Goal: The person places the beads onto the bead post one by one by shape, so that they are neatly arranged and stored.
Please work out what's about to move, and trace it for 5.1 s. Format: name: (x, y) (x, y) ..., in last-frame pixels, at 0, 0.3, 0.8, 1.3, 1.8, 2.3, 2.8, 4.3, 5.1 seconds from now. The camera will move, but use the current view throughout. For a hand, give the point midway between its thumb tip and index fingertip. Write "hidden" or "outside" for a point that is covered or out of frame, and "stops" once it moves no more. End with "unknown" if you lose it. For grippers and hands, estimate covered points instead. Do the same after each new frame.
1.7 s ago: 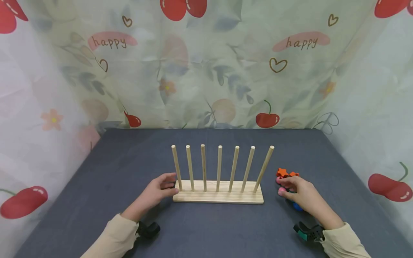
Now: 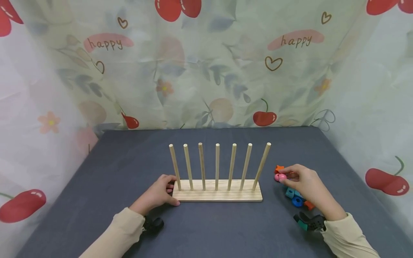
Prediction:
pink round bead: (283, 178) (288, 159) (268, 135) (237, 131) (209, 135) (200, 141) (200, 143) (203, 184) (204, 187)
right hand: (277, 176) (282, 157) (265, 136) (234, 132) (207, 135) (198, 139) (200, 141) (203, 178) (204, 180)

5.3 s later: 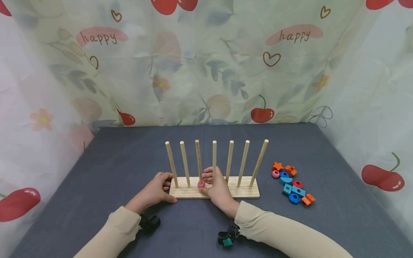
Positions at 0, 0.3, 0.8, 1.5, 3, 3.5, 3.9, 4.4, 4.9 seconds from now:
right hand: (201, 178) (201, 178) (202, 179) (216, 192) (276, 157) (269, 166) (269, 170) stops

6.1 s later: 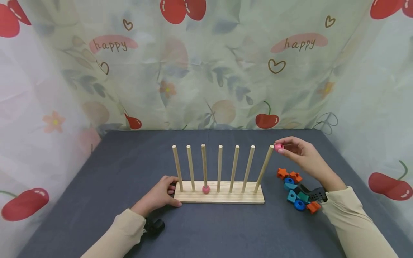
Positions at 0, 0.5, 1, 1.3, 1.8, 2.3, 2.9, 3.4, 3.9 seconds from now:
pink round bead: (279, 148) (281, 129) (257, 129) (236, 133) (211, 137) (203, 145) (203, 147) (204, 159) (206, 179)
right hand: (274, 147) (277, 128) (255, 129) (236, 133) (210, 138) (201, 145) (203, 147) (205, 157) (207, 176)

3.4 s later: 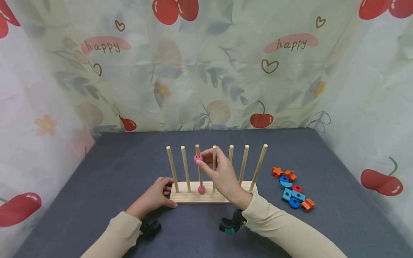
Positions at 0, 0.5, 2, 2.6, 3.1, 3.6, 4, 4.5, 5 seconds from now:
pink round bead: (198, 159) (201, 180) (201, 186) stops
right hand: (199, 158) (202, 176) (206, 186) (223, 199) (257, 192) (285, 180) (282, 177) (281, 182) (279, 183)

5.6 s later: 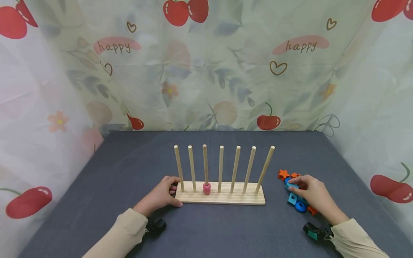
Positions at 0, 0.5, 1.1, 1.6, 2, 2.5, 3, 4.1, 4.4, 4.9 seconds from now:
light blue semicircle bead: (292, 186) (292, 177) (287, 181) (287, 171) (287, 158) (268, 141) (236, 141) (221, 146) (221, 150) (221, 169)
right hand: (285, 185) (287, 175) (281, 173) (280, 169) (284, 157) (268, 141) (239, 141) (221, 144) (221, 147) (220, 165)

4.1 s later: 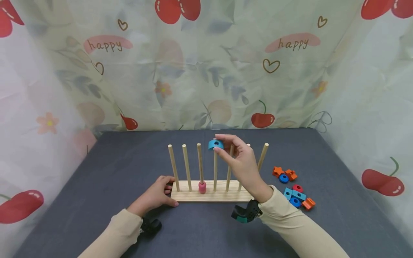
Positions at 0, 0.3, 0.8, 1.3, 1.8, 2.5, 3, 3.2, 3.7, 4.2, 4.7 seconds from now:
light blue semicircle bead: (216, 145) (216, 149) (216, 167) (215, 181) (215, 186) stops
right hand: (215, 143) (216, 145) (215, 164) (215, 176) (215, 181) (215, 182) (216, 182) (220, 185) (243, 189) (282, 175) (283, 182)

